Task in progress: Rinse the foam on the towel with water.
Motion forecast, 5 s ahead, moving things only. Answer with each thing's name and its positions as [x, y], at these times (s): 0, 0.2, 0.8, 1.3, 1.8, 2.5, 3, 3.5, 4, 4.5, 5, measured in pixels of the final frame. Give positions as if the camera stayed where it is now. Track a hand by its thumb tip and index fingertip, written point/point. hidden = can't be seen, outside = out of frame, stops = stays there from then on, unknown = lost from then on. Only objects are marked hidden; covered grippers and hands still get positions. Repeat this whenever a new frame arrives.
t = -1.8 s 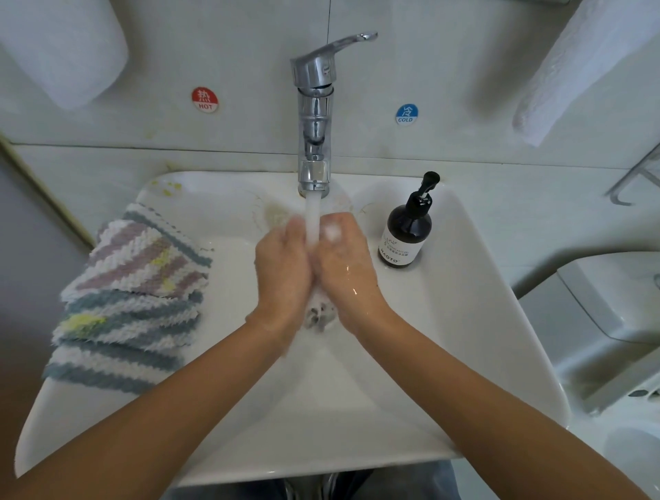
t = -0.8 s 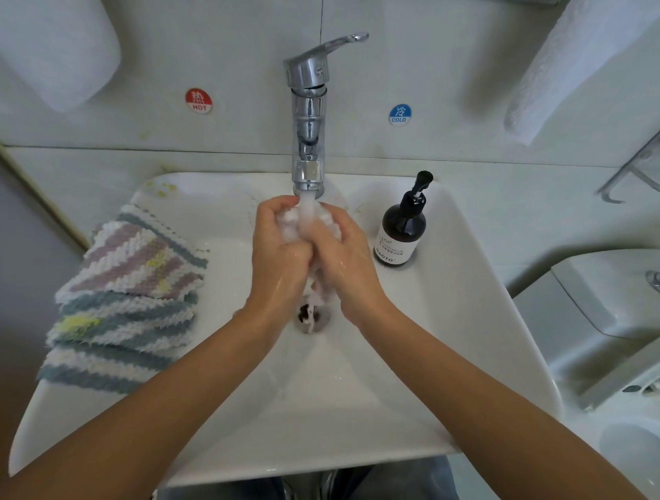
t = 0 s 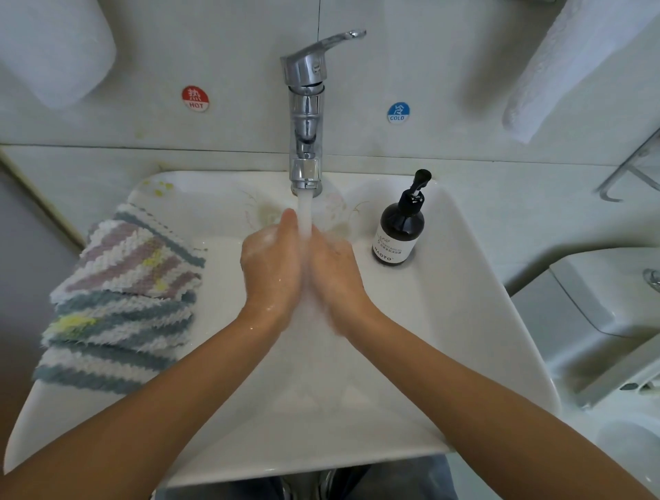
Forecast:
pink and white striped towel: [305, 260] [301, 263] [303, 224] [309, 251] [327, 240] [304, 262] [329, 242] [315, 263] [285, 234] [319, 252] [319, 253]
left hand: [291, 215]/[304, 246] [278, 204]/[292, 236] [298, 209]/[305, 224] [289, 213]/[297, 224] [313, 215]/[330, 218] [278, 204]/[289, 236] [317, 206]/[317, 225] [304, 221]/[315, 246] [252, 191]/[265, 217] [305, 211]/[314, 230] [312, 204]/[313, 226]
right hand: [291, 224]/[287, 251] [286, 235]/[290, 238] [302, 213]/[298, 228] [305, 224]/[302, 231] [325, 221]/[323, 206] [286, 217]/[285, 236] [330, 204]/[323, 217] [314, 212]/[292, 238] [300, 213]/[285, 228] [313, 206]/[311, 201] [316, 210]/[306, 227]

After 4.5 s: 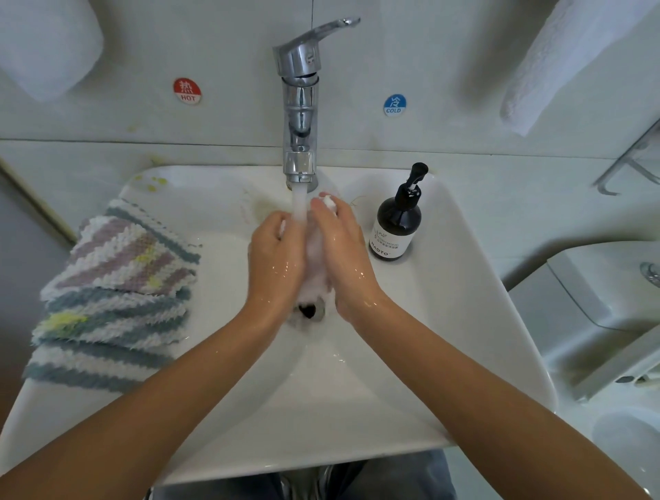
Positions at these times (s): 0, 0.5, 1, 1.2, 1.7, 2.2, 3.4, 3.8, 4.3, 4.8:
pink and white striped towel: [315, 247] [314, 248] [312, 231] [295, 253] [325, 230] [302, 253] [311, 233] [317, 244] [311, 212] [305, 244]
left hand: [300, 206]/[309, 225] [306, 198]/[308, 221] [303, 203]/[308, 226] [271, 195]/[285, 224] [313, 203]/[306, 206] [277, 195]/[294, 237] [291, 212]/[305, 238] [308, 200]/[302, 207] [283, 192]/[294, 217] [286, 199]/[295, 217]
right hand: [308, 201]/[306, 196] [311, 205]/[300, 222] [295, 207]/[291, 228] [269, 207]/[266, 227] [322, 219]/[316, 204] [289, 212]/[285, 230] [294, 210]/[290, 236] [317, 203]/[311, 209] [294, 204]/[328, 167] [288, 209]/[288, 229]

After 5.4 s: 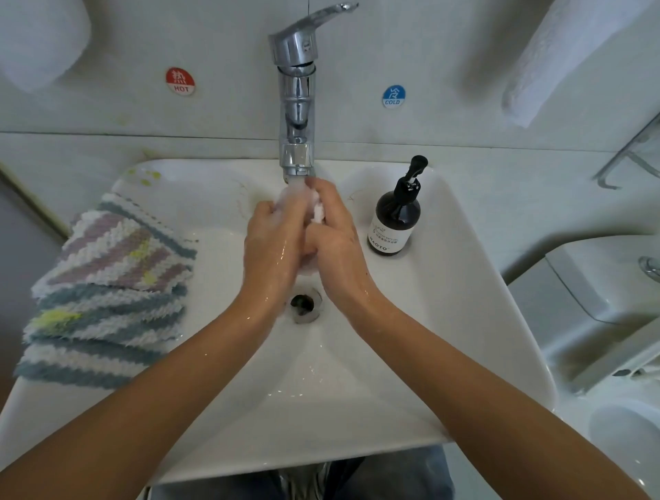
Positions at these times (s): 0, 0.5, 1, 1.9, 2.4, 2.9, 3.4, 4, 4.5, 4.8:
pink and white striped towel: [307, 206] [293, 213] [296, 214] [315, 217] [304, 247] [300, 227] [302, 213] [297, 239] [305, 214] [299, 214]
left hand: [300, 181]/[306, 204] [274, 188]/[266, 176] [295, 198]/[292, 198] [329, 198]/[316, 194] [280, 183]/[299, 211] [286, 185]/[274, 198] [306, 205]/[293, 204] [272, 203]/[280, 196] [319, 195]/[301, 195] [294, 196]/[304, 218]
right hand: [302, 239]/[285, 183] [301, 217]/[312, 172] [291, 216]/[281, 195] [328, 190]/[326, 213] [304, 189]/[305, 223] [307, 218]/[310, 216] [296, 220]/[306, 202] [292, 188]/[286, 210] [324, 191]/[311, 206] [301, 200]/[285, 226]

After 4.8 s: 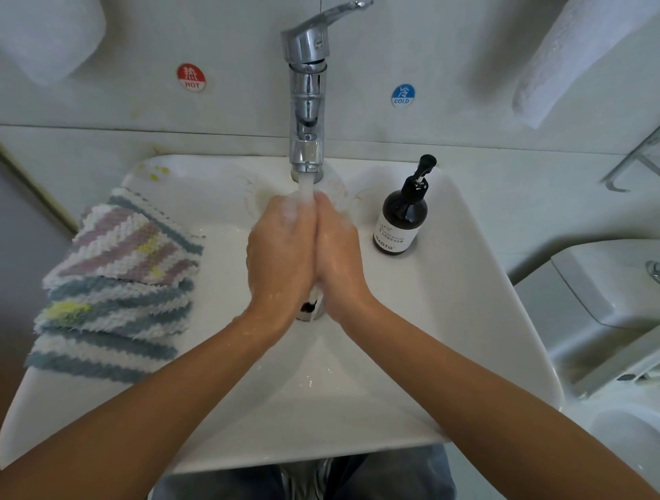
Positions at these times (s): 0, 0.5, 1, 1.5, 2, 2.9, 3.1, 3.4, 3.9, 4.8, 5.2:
pink and white striped towel: [307, 211] [303, 217] [304, 216] [316, 219] [307, 238] [297, 214] [296, 211] [326, 201] [307, 204] [309, 227] [325, 218]
left hand: [302, 193]/[312, 215] [290, 187]/[302, 206] [284, 174]/[282, 187] [309, 179]/[311, 188] [289, 186]/[300, 212] [272, 179]/[293, 211] [264, 173]/[289, 204] [329, 187]/[314, 173] [281, 172]/[280, 213] [304, 191]/[302, 225] [316, 182]/[301, 192]
right hand: [310, 197]/[293, 223] [303, 187]/[302, 174] [307, 209]/[306, 198] [321, 181]/[312, 186] [313, 194]/[303, 213] [274, 208]/[284, 206] [286, 196]/[288, 204] [348, 172]/[324, 194] [286, 186]/[290, 204] [299, 188]/[288, 211] [341, 189]/[337, 192]

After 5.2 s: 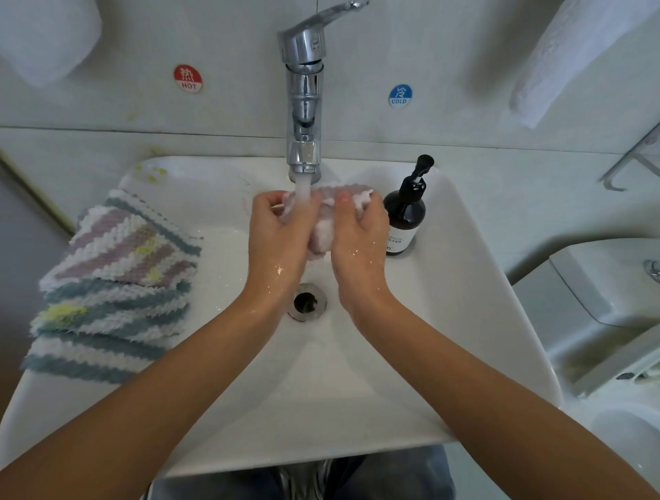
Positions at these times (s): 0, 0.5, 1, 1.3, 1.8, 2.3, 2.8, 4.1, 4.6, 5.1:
pink and white striped towel: [323, 219] [301, 203] [321, 207] [316, 229] [308, 257] [313, 269] [310, 264] [321, 285] [321, 203] [328, 270]
chrome faucet lever: [320, 22] [320, 22] [320, 22] [320, 22] [320, 22] [320, 22] [321, 36] stops
left hand: [314, 183]/[298, 192] [293, 175]/[303, 196] [295, 177]/[295, 185] [309, 182]/[312, 199] [296, 193]/[296, 231] [304, 211]/[308, 234] [300, 186]/[306, 224] [306, 192]/[316, 219] [310, 187]/[315, 192] [312, 203]/[335, 237]
right hand: [339, 190]/[334, 192] [303, 191]/[295, 202] [342, 200]/[335, 181] [319, 199]/[307, 215] [315, 208]/[303, 223] [356, 40]/outside [328, 134]/[355, 44] [326, 199]/[318, 216] [325, 184]/[317, 183] [331, 202]/[331, 240]

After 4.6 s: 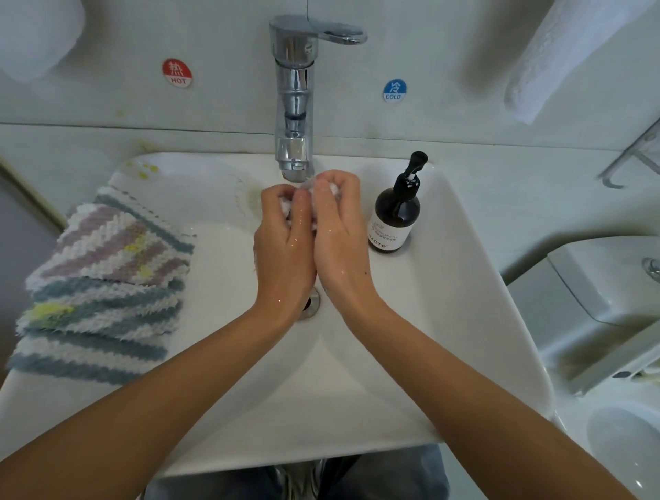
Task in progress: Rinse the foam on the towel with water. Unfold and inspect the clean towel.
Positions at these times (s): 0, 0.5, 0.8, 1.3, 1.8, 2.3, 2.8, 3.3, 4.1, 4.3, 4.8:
pink and white striped towel: [311, 201] [319, 269] [315, 217] [331, 209] [324, 211] [321, 212] [304, 218] [283, 198] [338, 225] [323, 217] [304, 225]
left hand: [300, 184]/[305, 189] [303, 201]/[326, 235] [293, 187]/[306, 212] [303, 178]/[339, 201] [298, 192]/[330, 224] [294, 196]/[324, 230] [275, 172]/[266, 193] [199, 108]/[216, 157] [256, 212]/[266, 211] [234, 196]/[243, 202] [179, 155]/[203, 166]
right hand: [315, 182]/[307, 181] [323, 199]/[322, 238] [305, 192]/[301, 210] [321, 183]/[321, 226] [311, 199]/[318, 238] [309, 202]/[313, 242] [323, 178]/[324, 190] [329, 161]/[358, 182] [323, 152]/[361, 169] [363, 186]/[372, 175] [434, 196]/[390, 206]

